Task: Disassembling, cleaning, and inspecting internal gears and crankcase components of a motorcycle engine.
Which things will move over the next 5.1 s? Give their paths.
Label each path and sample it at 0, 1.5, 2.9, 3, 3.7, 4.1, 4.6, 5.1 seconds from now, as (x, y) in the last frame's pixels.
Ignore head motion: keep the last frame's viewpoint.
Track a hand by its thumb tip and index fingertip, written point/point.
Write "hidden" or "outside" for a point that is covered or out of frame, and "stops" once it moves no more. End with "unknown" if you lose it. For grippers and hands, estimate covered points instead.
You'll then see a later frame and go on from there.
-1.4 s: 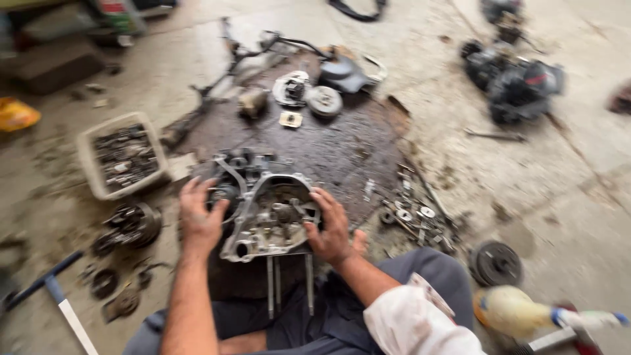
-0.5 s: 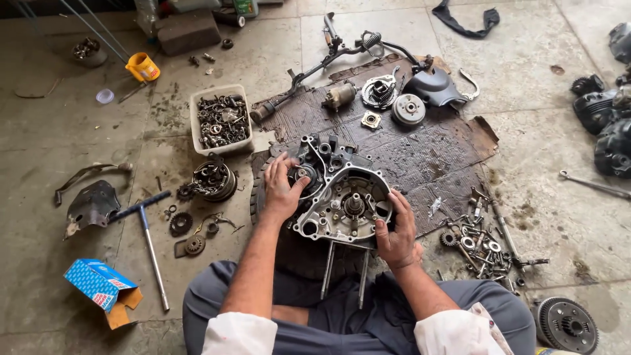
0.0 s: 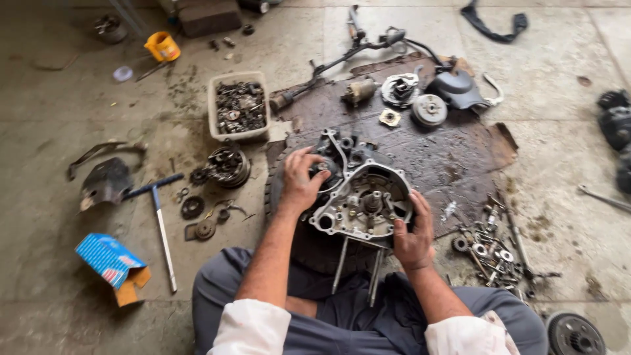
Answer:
left hand: (328, 172)/(323, 160) (336, 170)/(334, 159) (289, 171)/(310, 152) (291, 171)/(310, 152) (292, 178)/(303, 159) (283, 171)/(306, 156) (296, 162)/(310, 154) (265, 148)/(299, 143)
right hand: (397, 217)/(412, 194) (403, 217)/(418, 193) (401, 230)/(413, 189) (400, 226)/(411, 187) (400, 241)/(425, 192) (404, 238)/(433, 191) (463, 202)/(428, 182) (424, 206)/(422, 184)

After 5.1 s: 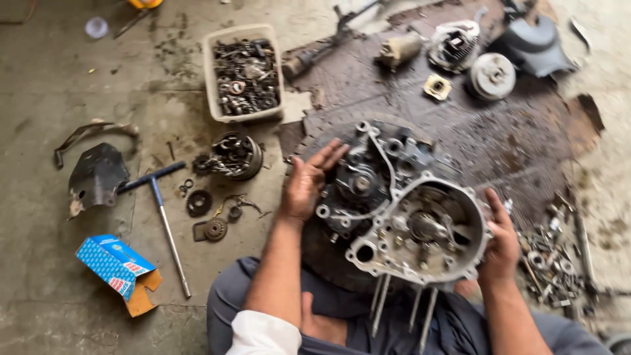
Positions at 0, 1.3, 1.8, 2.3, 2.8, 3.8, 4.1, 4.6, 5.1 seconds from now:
motorcycle engine crankcase: (402, 207) (414, 213) (406, 209) (402, 203) (399, 208) (405, 210) (395, 223) (397, 221) (394, 217)
left hand: (293, 150)/(335, 138) (325, 199)/(327, 190) (339, 176)/(349, 154) (335, 174)/(348, 153) (331, 179)/(343, 158) (328, 179)/(338, 165) (326, 182)/(337, 168) (325, 183)/(341, 169) (328, 184)/(345, 169)
right hand: (491, 226)/(486, 192) (526, 233)/(499, 199) (500, 226)/(504, 190) (512, 228)/(516, 188) (483, 257)/(496, 198) (506, 223)/(515, 175) (528, 183)/(529, 138) (446, 155)/(433, 106) (409, 169)/(373, 108)

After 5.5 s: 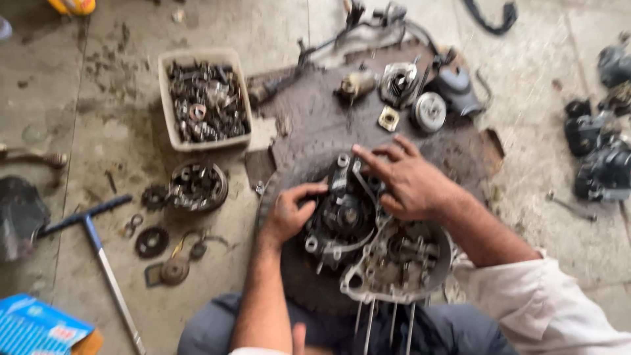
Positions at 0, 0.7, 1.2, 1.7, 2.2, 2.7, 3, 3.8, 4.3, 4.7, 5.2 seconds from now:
motorcycle engine crankcase: (373, 235) (377, 239) (379, 226) (382, 226) (382, 224) (381, 225) (381, 225) (386, 235) (384, 235) (393, 233) (417, 244)
left hand: (311, 204)/(323, 189) (333, 270)/(323, 190) (330, 266)/(318, 182) (328, 266)/(317, 177) (328, 262)/(315, 175) (327, 266)/(318, 177) (328, 266)/(320, 178) (329, 273)/(320, 182) (335, 271)/(316, 185) (346, 256)/(307, 197) (361, 243)/(319, 198)
right hand: (389, 201)/(353, 144) (377, 205)/(356, 151) (415, 275)/(400, 224) (372, 320)/(381, 276) (387, 322)/(398, 273) (409, 309)/(436, 246) (420, 289)/(447, 211) (424, 309)/(442, 219) (412, 331)/(438, 298) outside/(396, 347) outside

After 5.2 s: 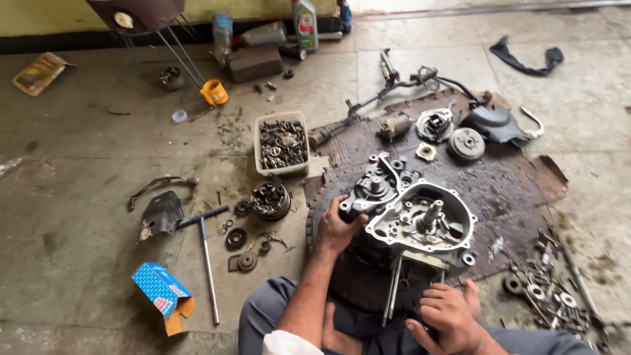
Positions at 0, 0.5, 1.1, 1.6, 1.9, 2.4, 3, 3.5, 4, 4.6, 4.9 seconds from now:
motorcycle engine crankcase: (409, 217) (416, 199) (463, 193) (456, 187) (439, 198) (385, 203) (383, 205) (387, 205) (384, 206) (383, 210) (383, 218)
left hand: (368, 218)/(346, 196) (400, 157)/(374, 141) (443, 178)/(411, 144) (441, 170)/(405, 144) (409, 195)/(372, 179) (345, 203)/(329, 188) (345, 158)/(346, 155) (320, 185)/(320, 174) (325, 177)/(328, 164) (320, 176)/(317, 167) (327, 181)/(323, 171)
right hand: (408, 321)/(435, 326) (487, 203)/(469, 227) (588, 140)/(564, 168) (630, 194)/(577, 154) (508, 148)/(500, 120) (384, 116)/(377, 98) (424, 112)/(417, 99) (443, 158)/(454, 142) (454, 174)/(439, 166) (458, 179)/(440, 169) (457, 190)/(439, 181)

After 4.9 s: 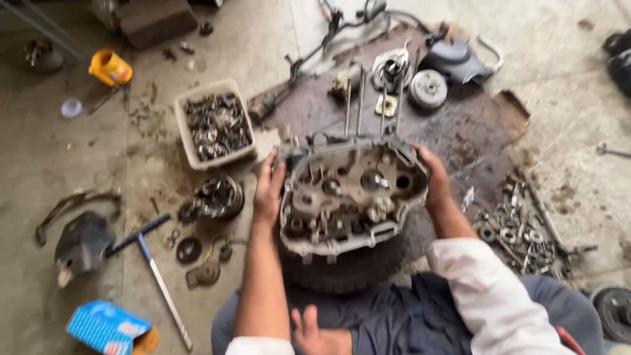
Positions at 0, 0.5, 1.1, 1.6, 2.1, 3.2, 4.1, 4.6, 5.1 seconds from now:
motorcycle engine crankcase: (351, 195) (337, 177) (338, 170) (344, 181) (355, 192) (342, 199) stops
dark blue cloth rag: (434, 311) (434, 311) (434, 311) (434, 311) (434, 311) (430, 325) (356, 272) (401, 258) (428, 251)
left hand: (280, 165)/(275, 150) (277, 192)/(272, 161) (279, 138)/(267, 141) (307, 162)/(275, 145) (318, 188)/(288, 139) (291, 224)/(270, 195) (415, 354)/(406, 309) outside/(321, 264) (396, 339)/(397, 301)
right hand: (428, 152)/(408, 141) (425, 152)/(422, 147) (424, 137)/(425, 133) (386, 139)/(399, 130) (407, 171)/(428, 150) outside/(452, 349) (373, 297)/(356, 284) (403, 320)/(397, 284) (455, 313)/(444, 266)

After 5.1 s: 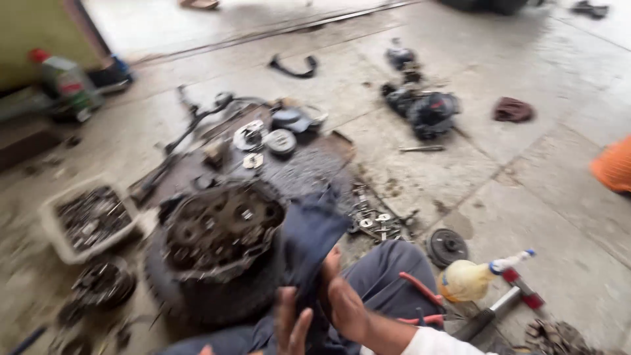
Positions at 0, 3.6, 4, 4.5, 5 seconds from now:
dark blue cloth rag: (311, 242) hidden outside stops
left hand: (301, 317)/(297, 288) outside (366, 295)/(352, 268) (408, 321)/(400, 303) outside
right hand: (336, 276)/(323, 248) outside (355, 131)/(347, 142) (376, 149)/(369, 155) (354, 200)/(351, 196)

